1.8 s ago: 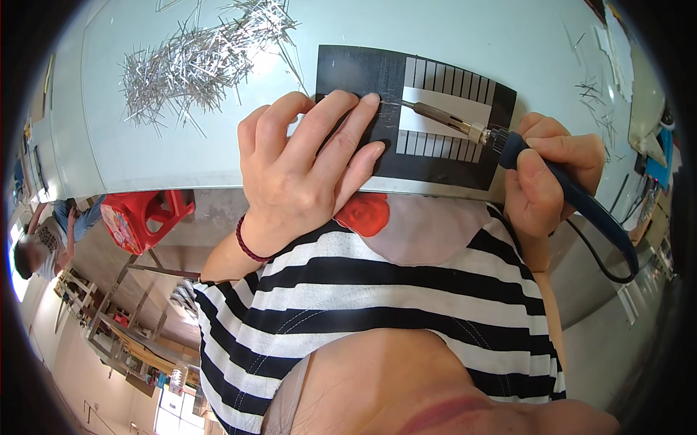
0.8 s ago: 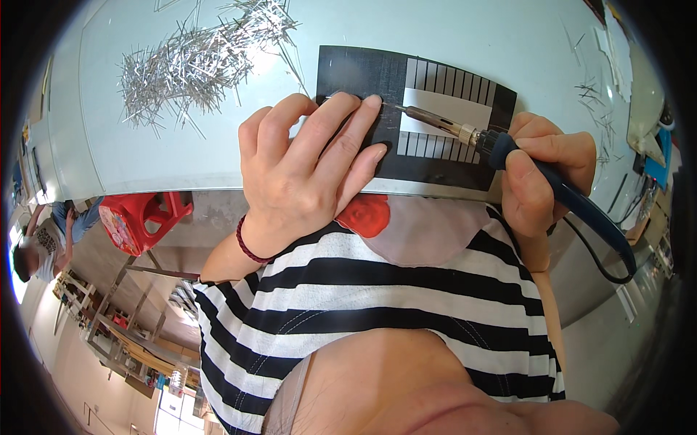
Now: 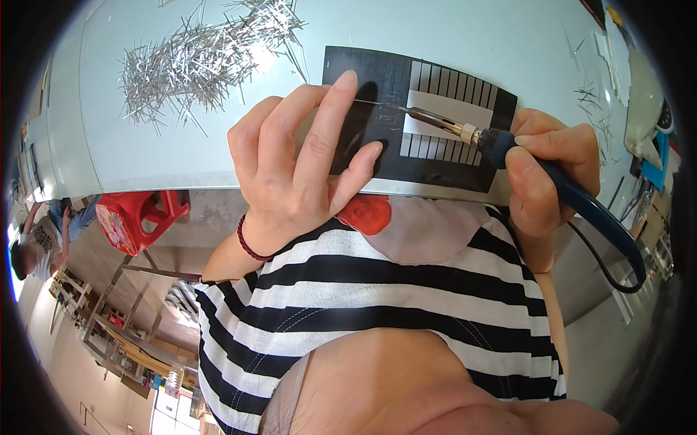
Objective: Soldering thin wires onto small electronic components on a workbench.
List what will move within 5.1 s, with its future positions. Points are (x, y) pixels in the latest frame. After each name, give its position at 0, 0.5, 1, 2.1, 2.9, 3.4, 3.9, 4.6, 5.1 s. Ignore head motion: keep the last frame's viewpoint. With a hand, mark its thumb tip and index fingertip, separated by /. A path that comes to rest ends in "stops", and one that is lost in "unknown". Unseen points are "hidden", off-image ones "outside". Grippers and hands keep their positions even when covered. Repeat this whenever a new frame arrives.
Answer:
blue soldering iron: (502, 149) (518, 133) (589, 113) (586, 121) (581, 130) (577, 131) (585, 139) (559, 111) (518, 89)
gray striped cell panel with white label: (449, 115) (449, 115) (449, 115) (401, 150) outside outside stops
gray striped cell panel with white label: hidden hidden hidden outside outside outside outside (407, 89) (407, 92)
thin silver wire: hidden hidden hidden hidden hidden hidden hidden (531, 132) (496, 126)
left hand: (370, 139)/(349, 82) (362, 136)/(331, 74) (379, 164)/(390, 132) (376, 164)/(404, 150) outside unknown
right hand: (506, 150)/(528, 150) (521, 134)/(543, 125) (595, 166)/(578, 111) (583, 150)/(566, 124) (578, 169)/(561, 139) (564, 172)/(549, 142) (556, 174)/(567, 154) (523, 134)/(537, 123) (483, 123)/(496, 111)

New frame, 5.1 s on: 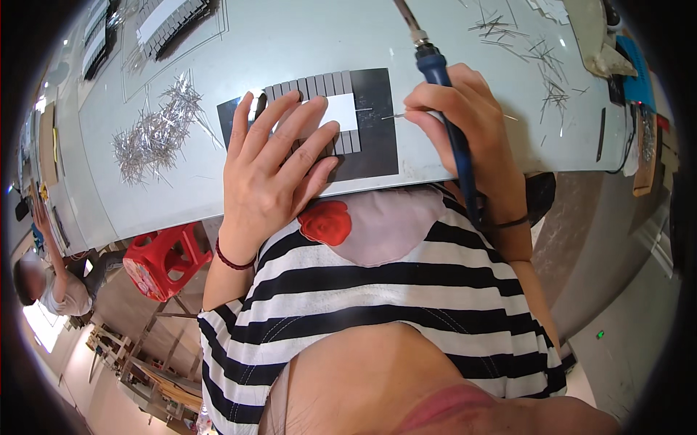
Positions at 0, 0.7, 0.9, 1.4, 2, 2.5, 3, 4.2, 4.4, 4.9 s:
blue soldering iron: (432, 66) (425, 65) (422, 56) (423, 70) (565, 79) (582, 90) (588, 96) (576, 97) (577, 108) (570, 88)
thin silver wire: (406, 114) (402, 112) (391, 104) (397, 116) stops
left hand: (325, 158)/(332, 125) (327, 161)/(334, 134) (325, 161)/(332, 134) (330, 164)/(335, 135) (281, 128)/(288, 91) unknown
right hand: (414, 116)/(411, 99) (400, 116)/(399, 97) (395, 109)/(392, 88) (401, 119)/(398, 102) (533, 144)/(527, 100) (555, 103)/(564, 95) (572, 118)/(573, 101) (577, 147)/(567, 122) (579, 166)/(562, 132) (560, 125)/(552, 109)

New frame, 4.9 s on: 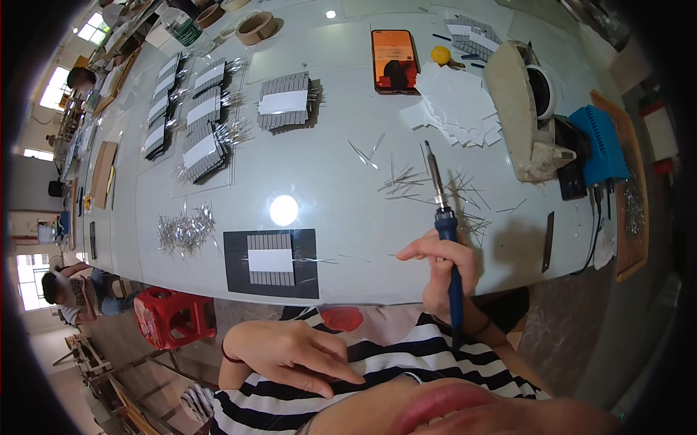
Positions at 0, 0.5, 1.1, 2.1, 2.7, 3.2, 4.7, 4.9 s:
blue soldering iron: (446, 224) (454, 225) (454, 223) (448, 268) (444, 221) (350, 228) (348, 228) (344, 236)
left hand: (330, 396)/(363, 382) outside outside (405, 406)/(416, 405) (294, 291)/(284, 259) (302, 300)/(286, 264) (301, 283)/(290, 257) (304, 281)/(294, 255)
right hand: (430, 261)/(425, 248) (436, 254)/(430, 240) (433, 235)/(426, 232) (416, 286)/(417, 281) (396, 239)/(413, 234) (336, 260)/(329, 252) (342, 253)/(326, 247) (320, 267)/(322, 249)

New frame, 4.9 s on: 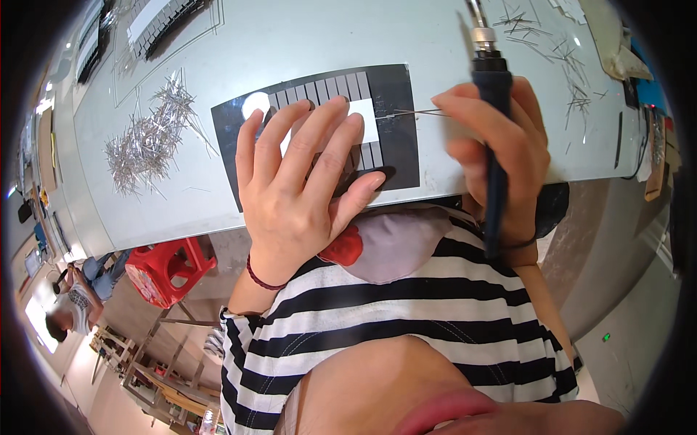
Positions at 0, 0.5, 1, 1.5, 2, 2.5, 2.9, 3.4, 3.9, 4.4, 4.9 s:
blue soldering iron: (491, 79) (546, 123) (536, 127) (520, 140) (511, 126) (501, 119) (500, 121) (497, 127) (497, 129) (554, 113) (520, 104)
right hand: (430, 138)/(445, 102) (571, 112)/(556, 102) (560, 102)/(554, 125) (535, 119)/(540, 135) (524, 100)/(537, 121) (512, 94)/(531, 122) (513, 93)/(530, 123) (501, 107)/(526, 124) (491, 111)/(524, 125) (571, 98)/(576, 120) (541, 89)/(549, 107)

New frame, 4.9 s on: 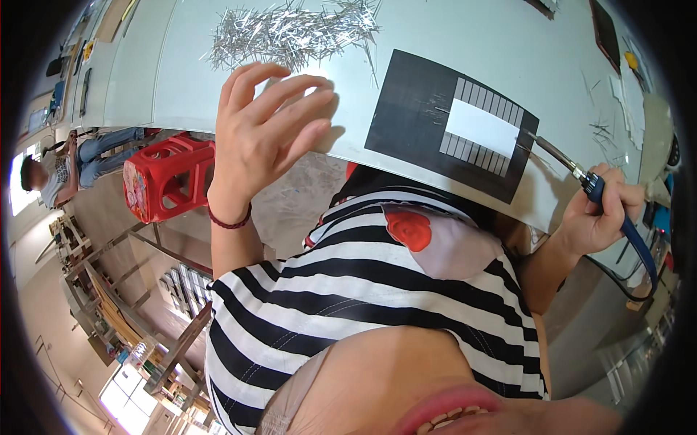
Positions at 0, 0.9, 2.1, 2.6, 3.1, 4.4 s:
blue soldering iron: (595, 187) (549, 160) (542, 163) (543, 165) (541, 150) (587, 147)
gray striped cell panel with white label: (481, 128) (481, 128) (481, 128) (481, 128) (481, 128) (467, 132)
thin silver wire: hidden (432, 110) (441, 115) (445, 117) (437, 114) hidden
left hand: (326, 119)/(327, 94) (434, 158)/(420, 109) (433, 152)/(434, 115) (440, 154)/(434, 117) (443, 154)/(418, 95) (442, 185)/(471, 150)
right hand: (610, 185)/(609, 197) (564, 148)/(566, 170) (553, 150)/(563, 168) (549, 150)/(566, 169) (545, 127)/(565, 159) (552, 167)/(568, 149)

